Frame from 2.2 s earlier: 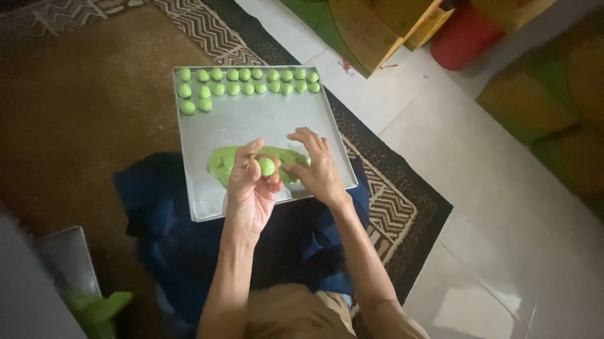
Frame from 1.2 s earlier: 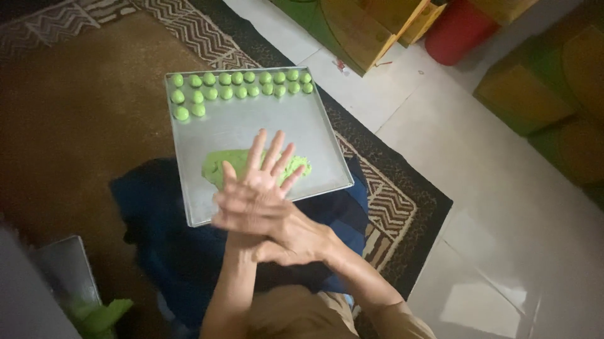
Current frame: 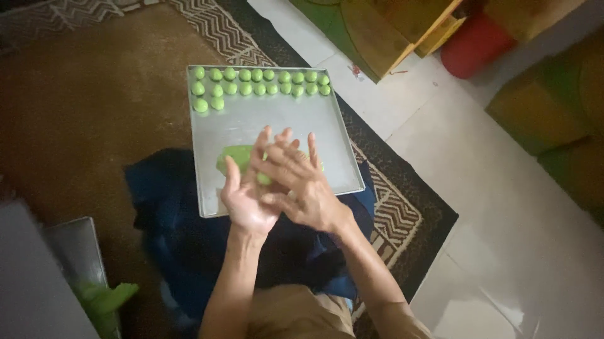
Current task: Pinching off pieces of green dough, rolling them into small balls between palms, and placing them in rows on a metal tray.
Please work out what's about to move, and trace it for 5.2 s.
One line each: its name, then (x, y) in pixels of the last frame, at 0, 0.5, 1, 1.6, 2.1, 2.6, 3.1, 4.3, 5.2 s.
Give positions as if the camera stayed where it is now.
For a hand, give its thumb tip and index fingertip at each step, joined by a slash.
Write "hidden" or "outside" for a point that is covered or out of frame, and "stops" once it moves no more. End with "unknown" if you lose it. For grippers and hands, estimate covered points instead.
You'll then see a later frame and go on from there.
small green dough ball: (264, 177) (276, 111) (230, 98) stops
left hand: (221, 159)/(265, 129) (214, 156)/(233, 127) (177, 163)/(194, 134) (178, 164)/(196, 133) (204, 161)/(221, 132) (253, 157)/(268, 135) (254, 158)/(265, 137) (254, 157)/(264, 138) (232, 151)/(272, 124)
right hand: (261, 203)/(255, 163) (266, 122)/(269, 98) (233, 103)/(222, 93) (247, 90)/(224, 82) (296, 136)/(289, 114) (312, 175)/(316, 156) (326, 174)/(321, 162) (335, 164)/(335, 157) (276, 206)/(261, 158)

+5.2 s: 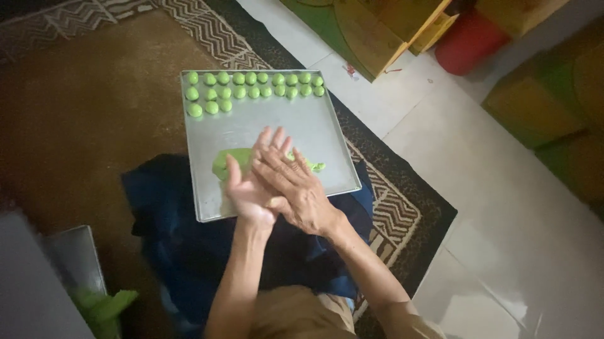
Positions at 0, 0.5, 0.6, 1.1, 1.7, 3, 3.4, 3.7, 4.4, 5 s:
small green dough ball: hidden hidden hidden hidden hidden hidden (263, 189) (268, 178) (251, 203) (261, 191)
left hand: (224, 157)/(264, 128) (204, 157)/(240, 123) (227, 153)/(263, 126) (216, 161)/(255, 128) (227, 159)/(269, 131) (215, 163)/(254, 132) (212, 159)/(248, 132) (228, 161)/(266, 132) (208, 155)/(244, 126) (215, 158)/(252, 132)
right hand: (269, 211)/(253, 163) (274, 231)/(255, 181) (268, 252)/(236, 206) (265, 214)/(256, 167) (262, 230)/(244, 189) (264, 227)/(249, 180) (275, 224)/(265, 188) (274, 204)/(259, 161) (285, 247)/(255, 211) (292, 214)/(265, 190)

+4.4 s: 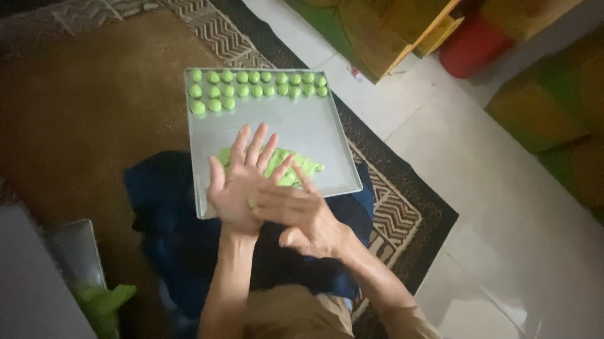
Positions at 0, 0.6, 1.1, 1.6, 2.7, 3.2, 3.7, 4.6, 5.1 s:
small green dough ball: (252, 202) (262, 190) (272, 169) (284, 114) (244, 102) stops
left hand: (209, 154)/(246, 126) (217, 157)/(253, 132) (250, 159)/(276, 136) (222, 157)/(251, 133) (209, 165)/(227, 143) (244, 161)/(261, 138) (275, 162)/(283, 142) stops
right hand: (285, 246)/(255, 210) (292, 214)/(266, 189) (263, 184)/(260, 157) (277, 125)/(275, 101) (258, 101)/(243, 90) (307, 155)/(301, 140) (311, 176)/(311, 160) (318, 178)/(320, 162) (331, 154)/(335, 150)

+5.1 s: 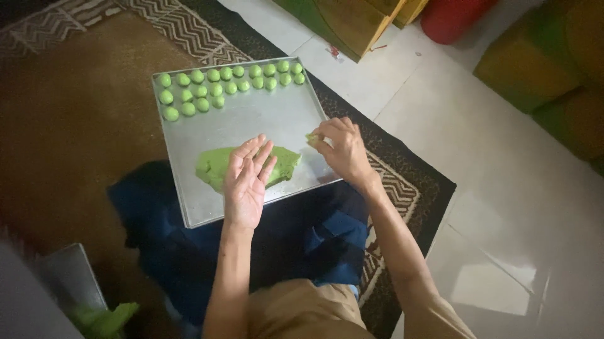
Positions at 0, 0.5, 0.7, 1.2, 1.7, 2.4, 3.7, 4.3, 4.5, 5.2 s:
small green dough ball: (312, 138) (245, 159) (248, 160) (254, 163) hidden hidden (250, 177) (255, 156) (258, 145) (237, 164)
left hand: (250, 159)/(255, 140) (205, 134)/(234, 106) (212, 137)/(247, 110) (204, 142)/(246, 111) (205, 138)/(242, 109) (212, 141)/(251, 112) (202, 144)/(238, 116) (223, 141)/(256, 117) (252, 150)/(263, 133) (200, 149)/(230, 118)
right hand: (310, 143)/(313, 139) (254, 180)/(244, 156) (250, 191)/(236, 155) (254, 173)/(253, 161) (243, 205)/(218, 170) (244, 212)/(222, 166) (268, 184)/(247, 167) (253, 170)/(248, 147) (256, 156)/(250, 134) (249, 199)/(224, 170)

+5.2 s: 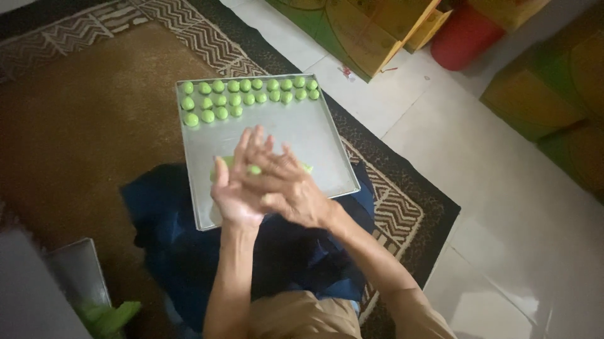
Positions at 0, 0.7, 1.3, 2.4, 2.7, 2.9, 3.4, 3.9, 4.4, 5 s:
small green dough ball: (254, 170) (255, 167) (256, 165) (248, 108) (249, 109) stops
left hand: (217, 154)/(247, 128) (211, 154)/(246, 126) (214, 153)/(260, 126) (232, 152)/(234, 140) (232, 152)/(233, 140) (235, 153)/(234, 141) (253, 154)/(249, 142) (290, 158)/(294, 142) (286, 158)/(291, 145) (289, 156)/(290, 139)
right hand: (262, 205)/(240, 176) (266, 211)/(246, 182) (257, 184)/(248, 151) (256, 114)/(247, 99) (260, 113)/(247, 103) (266, 108)/(251, 103) (296, 169)/(290, 143) (296, 187)/(302, 164) (310, 173)/(313, 170) (294, 157)/(295, 143)

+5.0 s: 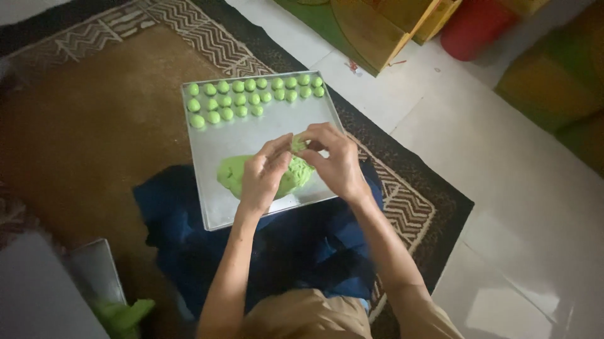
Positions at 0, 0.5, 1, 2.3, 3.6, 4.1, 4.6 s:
small green dough ball: (298, 145) (284, 149) hidden hidden (274, 159) hidden hidden
left hand: (291, 153)/(293, 136) (284, 148)/(282, 145) (243, 139)/(289, 129) (207, 135)/(252, 106) (235, 146)/(279, 125) (211, 132)/(251, 108) (224, 136)/(257, 111)
right hand: (296, 154)/(297, 140) (291, 154)/(281, 141) (279, 159)/(272, 133) (261, 217)/(237, 168) (271, 182)/(264, 138) (274, 219)/(252, 188) (270, 216)/(234, 185)

